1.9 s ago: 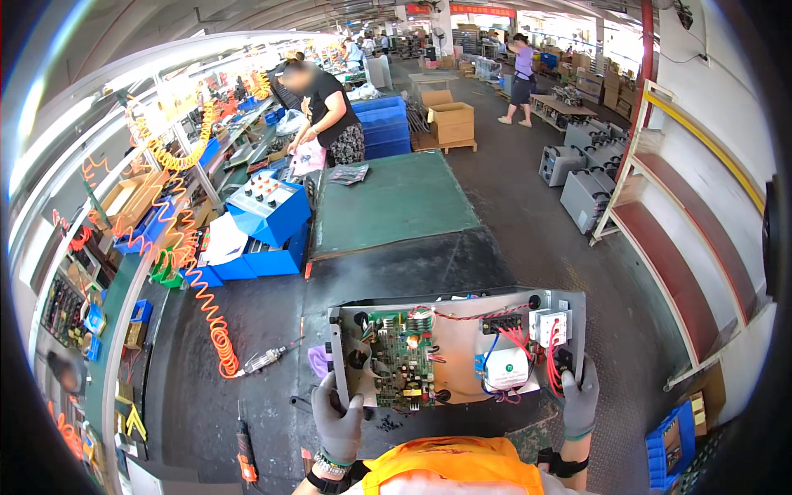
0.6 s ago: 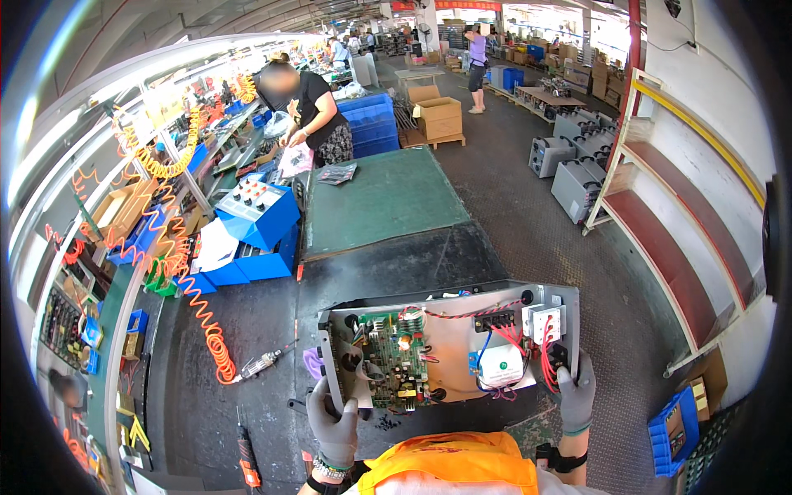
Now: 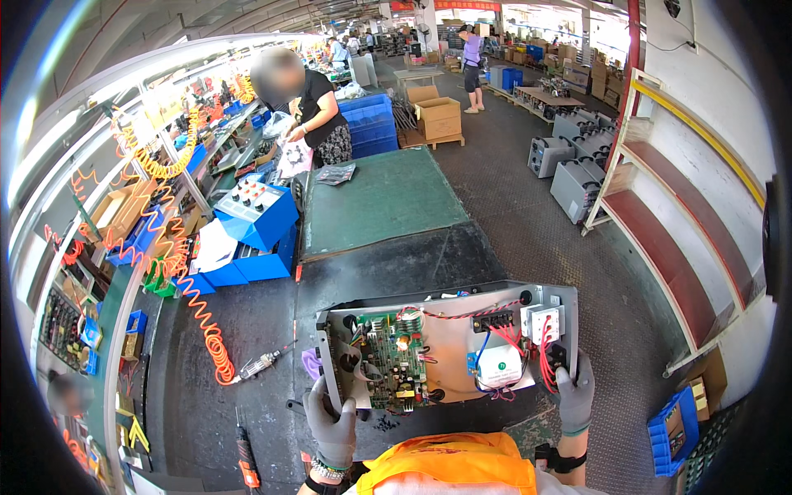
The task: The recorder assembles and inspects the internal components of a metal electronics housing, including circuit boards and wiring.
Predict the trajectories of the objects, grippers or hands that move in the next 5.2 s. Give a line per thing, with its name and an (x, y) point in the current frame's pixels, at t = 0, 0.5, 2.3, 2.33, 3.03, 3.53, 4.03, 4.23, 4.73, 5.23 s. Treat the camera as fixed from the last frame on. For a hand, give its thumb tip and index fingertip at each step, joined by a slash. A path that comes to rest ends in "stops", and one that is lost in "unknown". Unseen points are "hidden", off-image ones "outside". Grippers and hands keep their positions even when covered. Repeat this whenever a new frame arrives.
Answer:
left hand: (349, 403)/(326, 377) (348, 404)/(326, 378) (336, 393)/(321, 368) (334, 390)/(319, 366) (321, 351)/(313, 321) (323, 357)/(310, 322) (324, 366)/(312, 330) (327, 378)/(319, 341) (344, 401)/(328, 367) (348, 398)/(333, 393)
right hand: (561, 371)/(569, 348) (561, 370)/(569, 348) (560, 366)/(567, 343) (559, 366)/(566, 343) (557, 376)/(567, 356) (557, 375)/(565, 353) (556, 369)/(561, 353) (557, 363)/(564, 346) (558, 348)/(562, 327) (557, 337)/(561, 315)

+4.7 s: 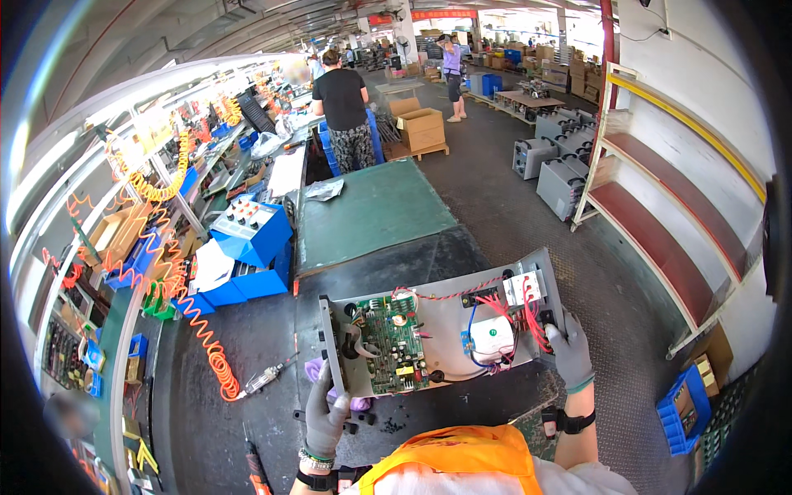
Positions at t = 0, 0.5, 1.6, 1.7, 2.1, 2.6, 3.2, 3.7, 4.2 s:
left hand: (347, 396)/(330, 365) (351, 394)/(336, 391) (344, 394)/(332, 377) (345, 392)/(327, 368) (350, 372)/(313, 329) (348, 350)/(313, 310) (339, 341)/(321, 315) (351, 376)/(310, 345) (344, 378)/(307, 351)
right hand: (550, 329)/(552, 308) (548, 318)/(550, 297) (550, 330)/(553, 309) (551, 334)/(552, 313) (554, 345)/(556, 321) (554, 348)/(559, 325) (555, 352)/(560, 329) (556, 362)/(563, 343) (556, 360)/(563, 344)

